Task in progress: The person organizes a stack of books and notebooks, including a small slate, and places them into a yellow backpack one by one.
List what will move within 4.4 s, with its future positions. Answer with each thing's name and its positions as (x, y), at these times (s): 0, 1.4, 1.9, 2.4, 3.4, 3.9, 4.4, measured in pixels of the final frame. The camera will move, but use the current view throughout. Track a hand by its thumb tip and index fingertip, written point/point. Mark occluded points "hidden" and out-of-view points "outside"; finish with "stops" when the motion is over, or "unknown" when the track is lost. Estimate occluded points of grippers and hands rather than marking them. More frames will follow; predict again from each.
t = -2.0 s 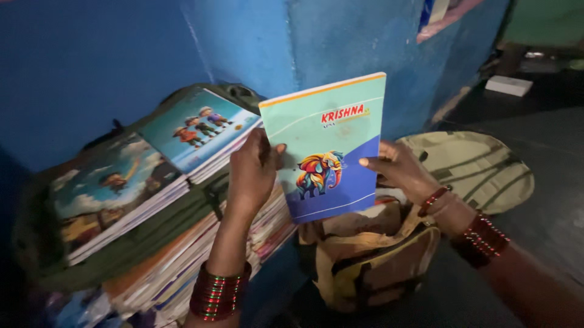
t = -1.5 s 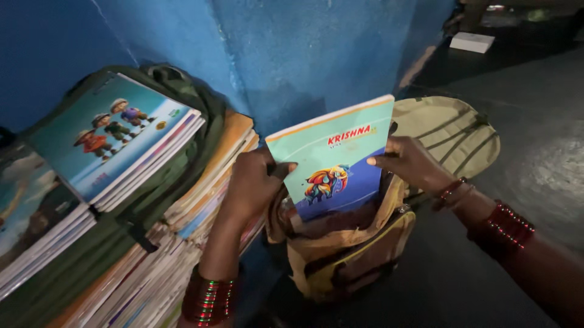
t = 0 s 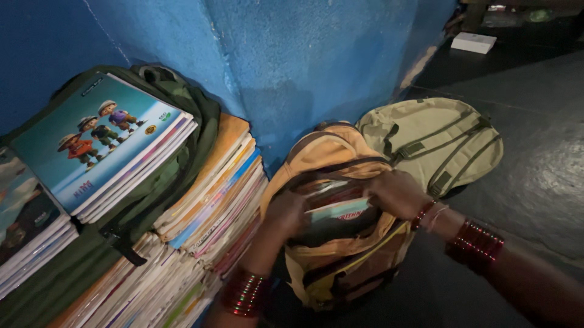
green and blue Krishna elephant notebook: (339, 221) (330, 214) (349, 204) (315, 219) stops
yellow backpack: (338, 223) (333, 222) (337, 219) (337, 217) (332, 213) stops
left hand: (305, 218)/(299, 217) (305, 215)/(302, 211) (332, 198)/(332, 198) (381, 178)/(386, 170) (381, 168)/(376, 145) (379, 169)/(382, 167) (379, 172)/(381, 170)
right hand: (373, 201)/(370, 199) (366, 208)/(351, 198) (398, 155)/(389, 149) (392, 174)/(385, 169) (388, 163)/(384, 148) (394, 164)/(388, 156) (387, 177)/(383, 172)

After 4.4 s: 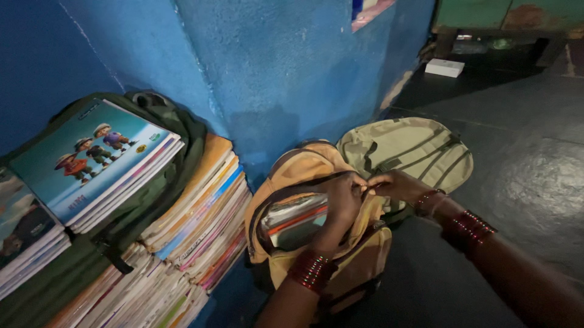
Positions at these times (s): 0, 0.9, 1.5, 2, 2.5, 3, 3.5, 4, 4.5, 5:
left hand: (360, 187)/(362, 185) (327, 200)/(337, 194) (283, 221)/(293, 217) (278, 219)/(287, 207) (279, 228)/(288, 215) (259, 229)/(265, 220) (267, 223)/(269, 217) (269, 225)/(268, 218) (268, 227)/(267, 220) (265, 227)/(265, 213)
right hand: (370, 193)/(366, 188) (375, 189)/(369, 183) (378, 185)/(368, 180) (316, 211)/(307, 201) (312, 215)/(306, 205) (312, 213)/(306, 203) (289, 229)/(289, 219) (290, 239)/(285, 236) (306, 214)/(301, 206) (301, 219)/(292, 213)

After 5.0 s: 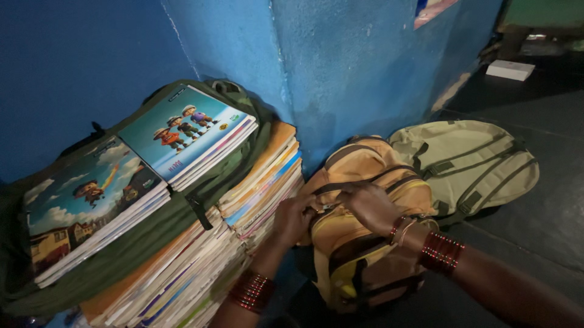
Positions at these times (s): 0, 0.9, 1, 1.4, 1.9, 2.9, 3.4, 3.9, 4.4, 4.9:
left hand: (313, 211)/(315, 199) (302, 242)/(307, 235) (307, 245)/(309, 238) (305, 267)/(315, 251) (313, 268)/(318, 253) (360, 286)/(370, 227) (361, 292)/(372, 231) (357, 303)/(375, 240) (379, 317)/(370, 306) (386, 309)/(387, 294)
right hand: (350, 206)/(341, 200) (362, 196)/(353, 187) (365, 193)/(355, 186) (363, 186)/(356, 185) (362, 206)/(358, 202) (441, 317)/(435, 305) outside/(425, 317) outside/(412, 323) (393, 264)/(382, 247) (303, 235)/(292, 206)

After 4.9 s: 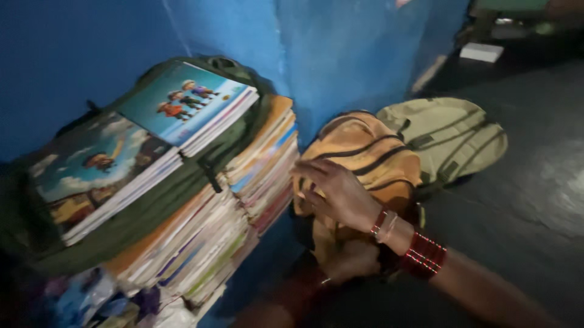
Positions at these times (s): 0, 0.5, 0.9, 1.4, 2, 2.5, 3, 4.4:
yellow backpack: (360, 191) (353, 190) (367, 186) (365, 186) (364, 188) (368, 192) (399, 191) (358, 179)
notebook with flying boy and clouds cover: (99, 166) (99, 166) (125, 163) (135, 168) (187, 179) (192, 185) (328, 155) (351, 191)
left hand: (379, 266)/(379, 253) (365, 246)/(370, 230) (359, 245)/(360, 232) (355, 240)/(353, 228) (358, 245)/(356, 238) (355, 247)/(353, 232) (358, 259)/(365, 237) (350, 219)/(346, 217)
right hand: (305, 195)/(294, 170) (183, 178)/(161, 127) (127, 225)/(107, 178) (145, 206)/(123, 192) (241, 188)/(212, 156) (228, 200)/(221, 195) (367, 205)/(356, 192) (405, 198)/(405, 185)

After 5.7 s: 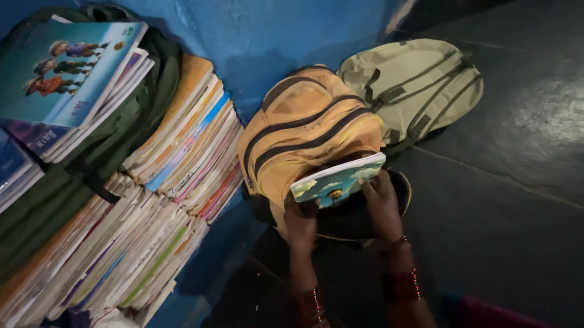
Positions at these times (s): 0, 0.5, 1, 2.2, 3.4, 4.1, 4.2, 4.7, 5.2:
yellow backpack: (315, 153) (315, 153) (315, 153) (313, 155) (311, 160) (312, 160) (311, 159) (311, 168) (311, 168)
notebook with flying boy and clouds cover: (338, 184) (331, 189) (330, 189) (334, 184) (335, 189) (333, 210) (333, 210) (346, 213) (342, 214)
left hand: (317, 201)/(303, 187) (310, 202)/(297, 193) (311, 205)/(288, 190) (309, 200)/(301, 193) (315, 202)/(301, 189) (312, 199)/(309, 190) (312, 197)/(311, 190) (328, 212)/(326, 212) (340, 216)/(335, 195)
right hand: (360, 181)/(363, 176) (352, 186)/(355, 173) (348, 188)/(358, 170) (345, 242)/(344, 229) (333, 236)/(330, 225) (338, 195)/(334, 181) (339, 193)/(336, 179) (353, 188)/(348, 175) (342, 191)/(339, 178)

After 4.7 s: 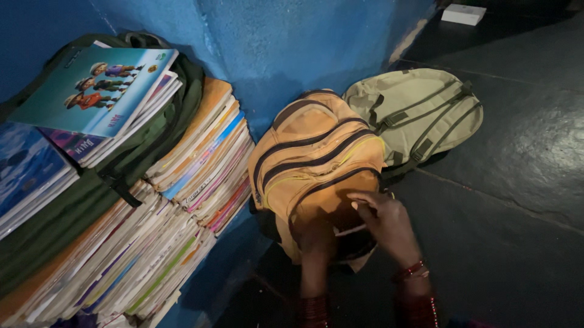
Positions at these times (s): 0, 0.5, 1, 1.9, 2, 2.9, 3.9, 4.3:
notebook with flying boy and clouds cover: (349, 231) (346, 232) (315, 272) (315, 272) (315, 272) hidden hidden hidden
teal notebook with three children cover: (97, 88) (97, 88) (97, 88) (104, 91) (98, 88) (123, 100) (169, 136) (164, 139)
left hand: (332, 230)/(330, 230) (344, 233)/(340, 212) (278, 248)/(268, 224) (22, 162)/(54, 160) (50, 108)/(57, 104) (102, 146)/(91, 118) (68, 143)/(4, 124) (30, 118)/outside
right hand: (357, 205)/(352, 192) (347, 208)/(344, 196) (295, 213)/(288, 198) (151, 125)/(138, 114) (148, 122)/(127, 99) (138, 140)/(109, 121) (201, 196)/(168, 178) (201, 217)/(173, 181)

